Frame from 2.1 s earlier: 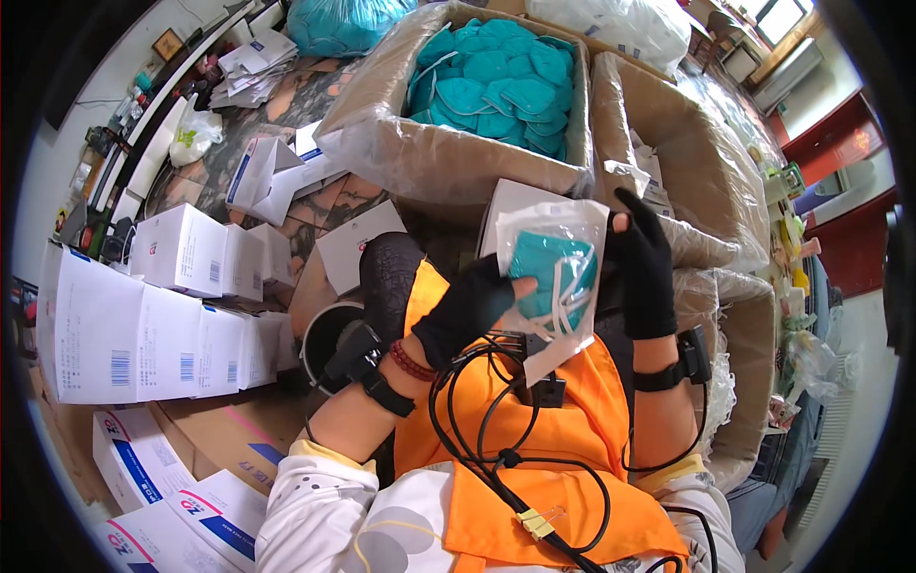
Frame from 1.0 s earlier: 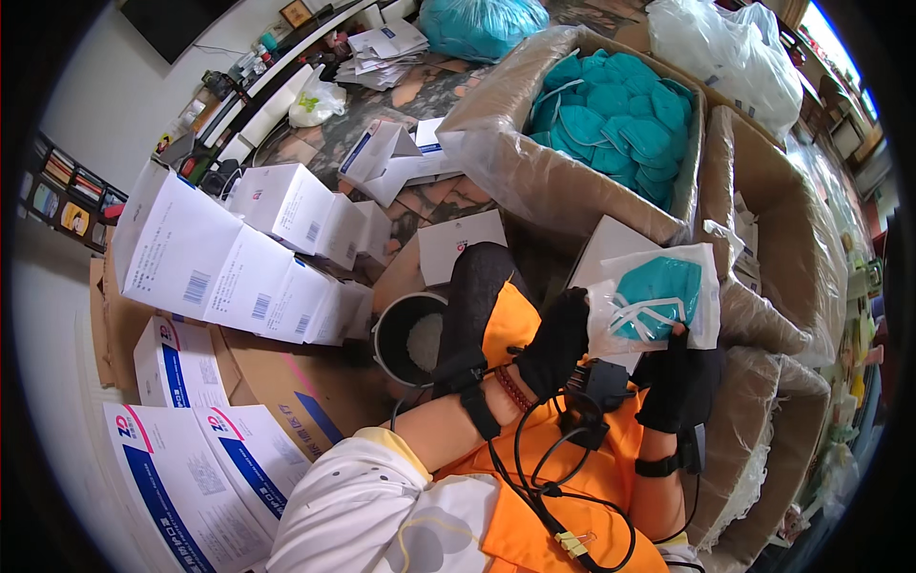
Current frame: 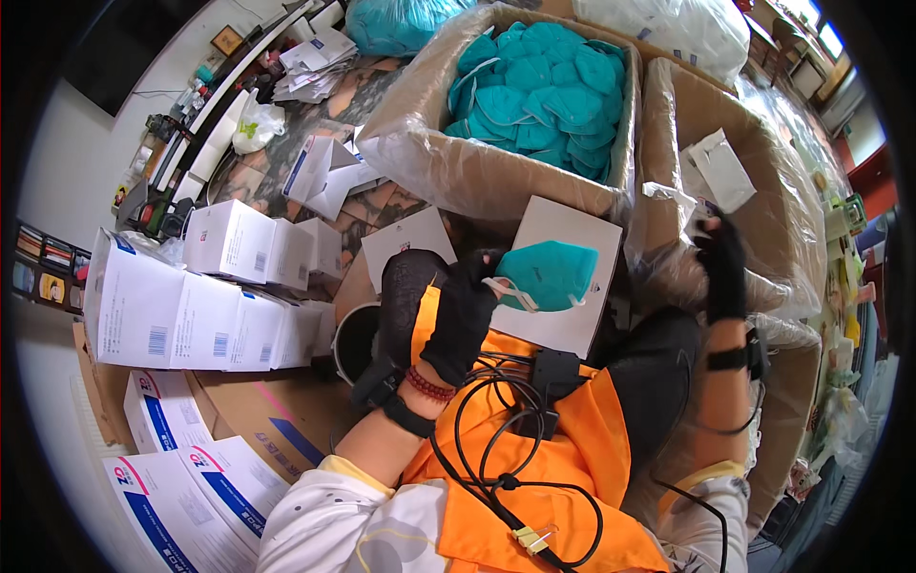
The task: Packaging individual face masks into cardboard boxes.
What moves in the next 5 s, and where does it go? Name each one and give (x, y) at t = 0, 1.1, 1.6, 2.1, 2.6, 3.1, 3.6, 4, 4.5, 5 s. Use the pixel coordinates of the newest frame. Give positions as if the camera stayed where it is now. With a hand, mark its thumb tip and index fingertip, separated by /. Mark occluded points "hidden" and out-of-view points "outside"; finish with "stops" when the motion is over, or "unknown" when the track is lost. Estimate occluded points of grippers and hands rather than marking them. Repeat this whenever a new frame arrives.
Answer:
teal folded face mask: (548, 274) (656, 244) (678, 256) (606, 302) (597, 297) (592, 309) (630, 313) (633, 313) (594, 367) (705, 402)
clear and white mask wrapper: (719, 170) (714, 196) stops
white elastic mask straps: (512, 294) (605, 306) (611, 306) (587, 338) (580, 329) (579, 317) (586, 320) (575, 331) (589, 388) (718, 422)
left hand: (502, 278)/(505, 259) (588, 328)/(585, 333) (583, 327)/(574, 344) (592, 337)/(588, 340) (593, 327)/(584, 343) (598, 340)/(591, 345) (584, 333)/(583, 332) (565, 372)/(552, 361) (566, 391)/(556, 398) (475, 324)/(480, 333)
right hand: (713, 226)/(708, 212) (653, 278)/(651, 264) (671, 288)/(661, 269) (596, 312)/(586, 314) (593, 329)/(567, 329) (585, 333)/(572, 330) (603, 316)/(594, 313) (571, 358)/(573, 357) (597, 402)/(579, 392) (720, 411)/(703, 403)

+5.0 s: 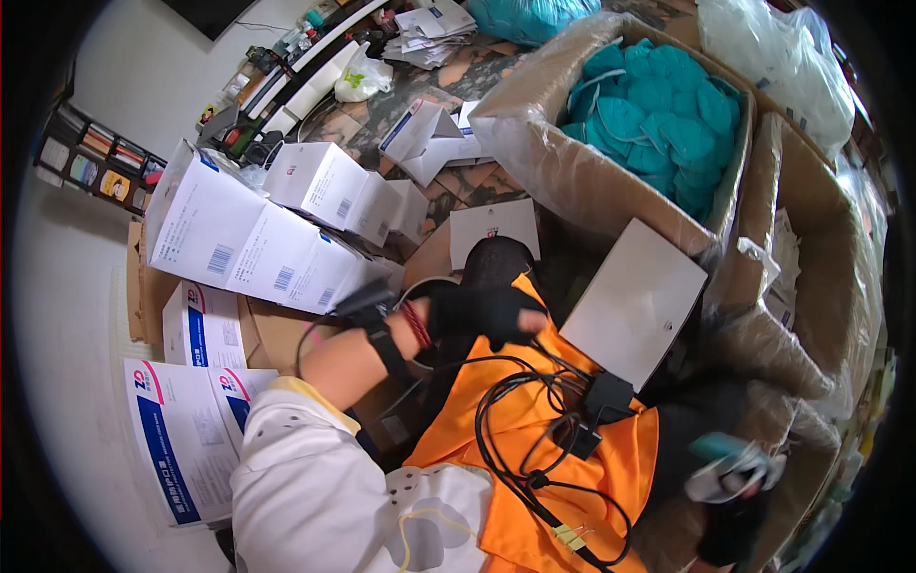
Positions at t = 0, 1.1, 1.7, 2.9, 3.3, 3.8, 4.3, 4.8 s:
teal folded face mask: (727, 458) (663, 339) (653, 318) (635, 337) (646, 297) (649, 308) (615, 304) (624, 118)
white elastic mask straps: (733, 481) (613, 345) (626, 361) (645, 385) (687, 343) (608, 382) (806, 413) (776, 538)
left hand: (547, 328)/(547, 338) (612, 279)/(633, 320) (649, 325)/(651, 314) (635, 332)/(640, 339) (649, 315)/(636, 323) (649, 323)/(629, 328) (616, 321)/(608, 311) (623, 111)/(619, 133)
right hand: (738, 471)/(725, 458) (617, 370)/(621, 355) (651, 360)/(643, 353) (682, 346)/(673, 348) (670, 343)/(666, 333) (628, 354)/(613, 355) (795, 428)/(813, 420) unknown

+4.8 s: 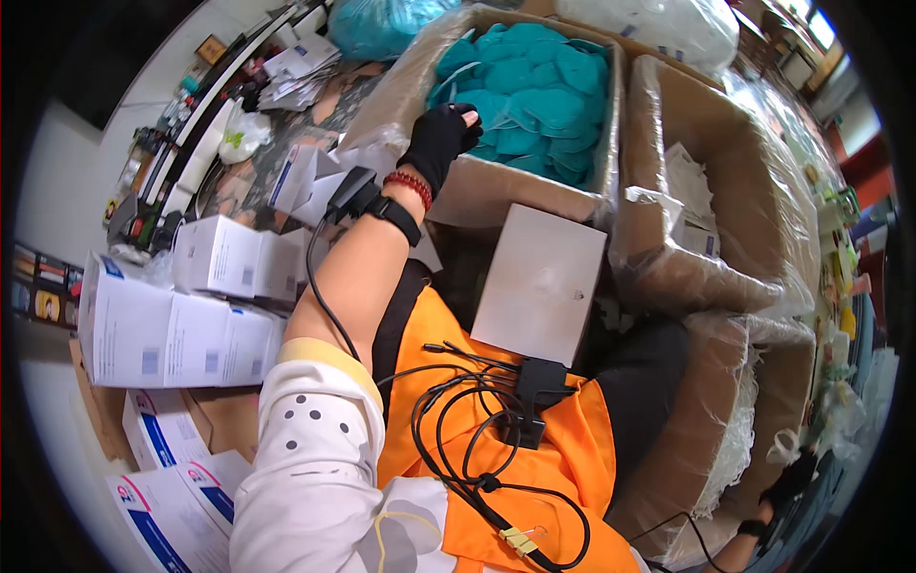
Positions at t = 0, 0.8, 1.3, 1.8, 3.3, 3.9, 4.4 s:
white cardboard mask box with ZD logo: (421, 249) (421, 249) (402, 254) (415, 268) (540, 257) (585, 296) (581, 295)
left hand: (481, 105)/(482, 128) (380, 294)/(381, 290) (373, 247)/(375, 245) (394, 273)/(391, 266) (433, 186)/(423, 199) (517, 319)/(516, 318) (504, 304)/(496, 282)
right hand: (804, 457)/(817, 443) (762, 494)/(771, 478) (736, 524)/(742, 513) (716, 536)/(718, 529) (598, 318)/(617, 282) (611, 332)/(643, 289) (543, 327)/(522, 303)

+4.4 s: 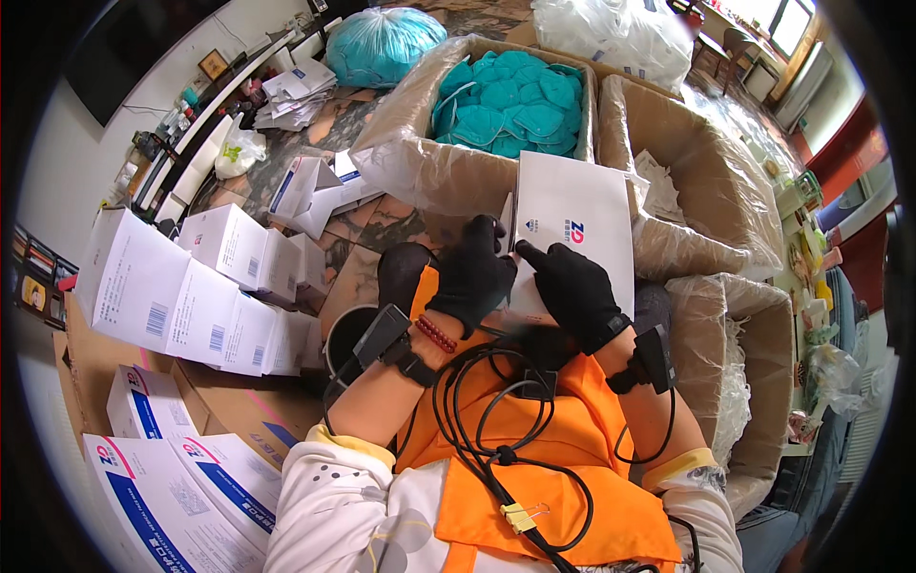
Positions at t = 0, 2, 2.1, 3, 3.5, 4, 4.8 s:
left hand: (511, 254)/(503, 237) (499, 222)/(493, 221) (501, 222)/(495, 220) (506, 218)/(498, 212) (508, 230)/(500, 220) (516, 229)/(508, 221) (513, 236)/(511, 221)
right hand: (546, 271)/(526, 252) (718, 267)/(727, 239) (719, 274)/(727, 243) (619, 242)/(612, 243) (624, 234)/(627, 219) (573, 180)/(583, 134) (538, 142)/(549, 136)

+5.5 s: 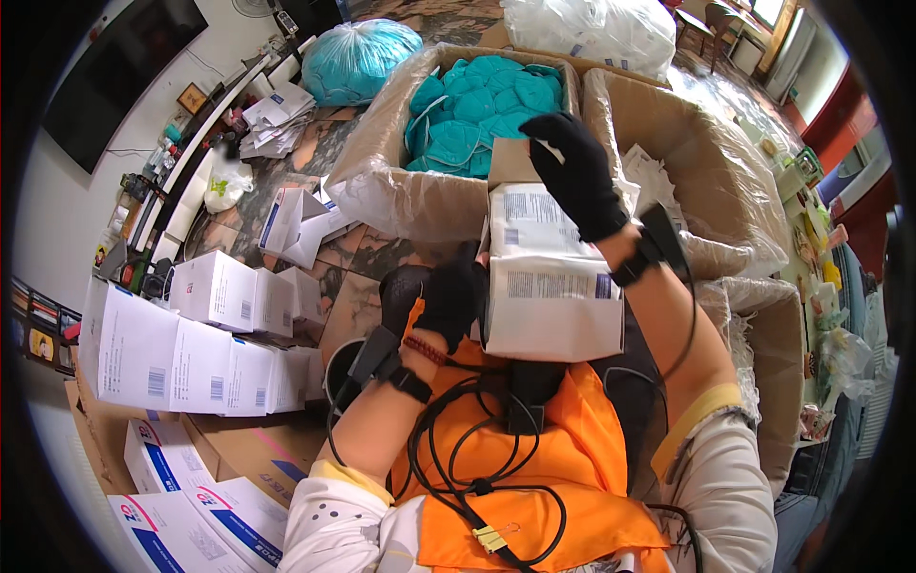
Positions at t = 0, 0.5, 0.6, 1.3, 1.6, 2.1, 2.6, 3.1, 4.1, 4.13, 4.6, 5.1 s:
teal mask in printed packet: (554, 281) (558, 289) (557, 300) (552, 289) (556, 310) (551, 310) (551, 340) (550, 360) (520, 408) (518, 407) (554, 420) (554, 420)
teal mask in printed packet: hidden hidden hidden hidden hidden hidden (546, 368) (546, 368) (546, 368) (546, 368) (512, 346) (508, 382)
left hand: (487, 258)/(480, 252) (528, 343)/(537, 308) (526, 360)/(535, 344) (528, 362)/(528, 342) (522, 347)/(534, 322) (515, 334)/(534, 291) (542, 319)/(537, 313) (563, 334)/(553, 344) (501, 325)/(512, 299) (501, 326)/(511, 298) (503, 318)/(516, 290) (545, 315)/(540, 313)
right hand: (536, 152)/(534, 140) (580, 353)/(587, 329) (584, 373)/(590, 364) (583, 355)/(588, 342) (573, 376)/(586, 374) (567, 350)/(579, 313) (591, 339)/(597, 329) (569, 364)/(576, 359) (545, 437)/(545, 421) (547, 437)/(546, 418) (536, 354)/(537, 301) (559, 333)/(567, 322)

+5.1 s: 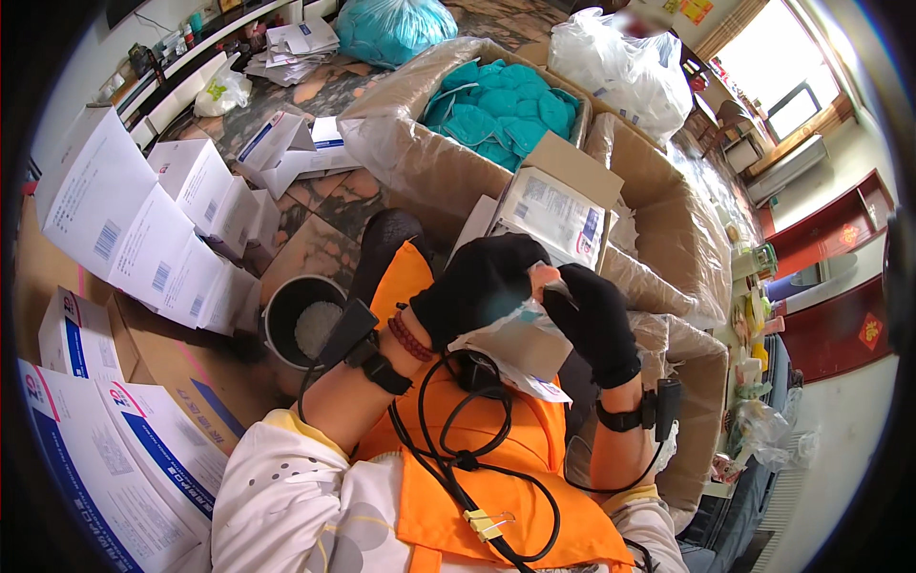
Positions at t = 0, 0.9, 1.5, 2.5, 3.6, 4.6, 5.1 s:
teal mask in printed packet: (527, 307) (478, 343) (511, 374) (511, 374) hidden hidden hidden
teal mask in printed packet: hidden (523, 282) (515, 284) (528, 302) (496, 352) (512, 369) (512, 369)
teal mask in printed packet: hidden hidden hidden hidden (530, 280) (539, 296) (535, 300)
left hand: (548, 272)/(538, 273) (482, 228)/(473, 235) (475, 262)/(494, 245) (541, 276)/(528, 283) (489, 267)/(499, 258) (538, 268)/(526, 261) (549, 268)/(534, 283)
right hand: (548, 296)/(554, 290) (503, 394)/(513, 388) (537, 303)/(537, 283) (534, 290)/(544, 300) (510, 344)/(504, 323) (566, 284)/(562, 273) (542, 296)/(545, 298)

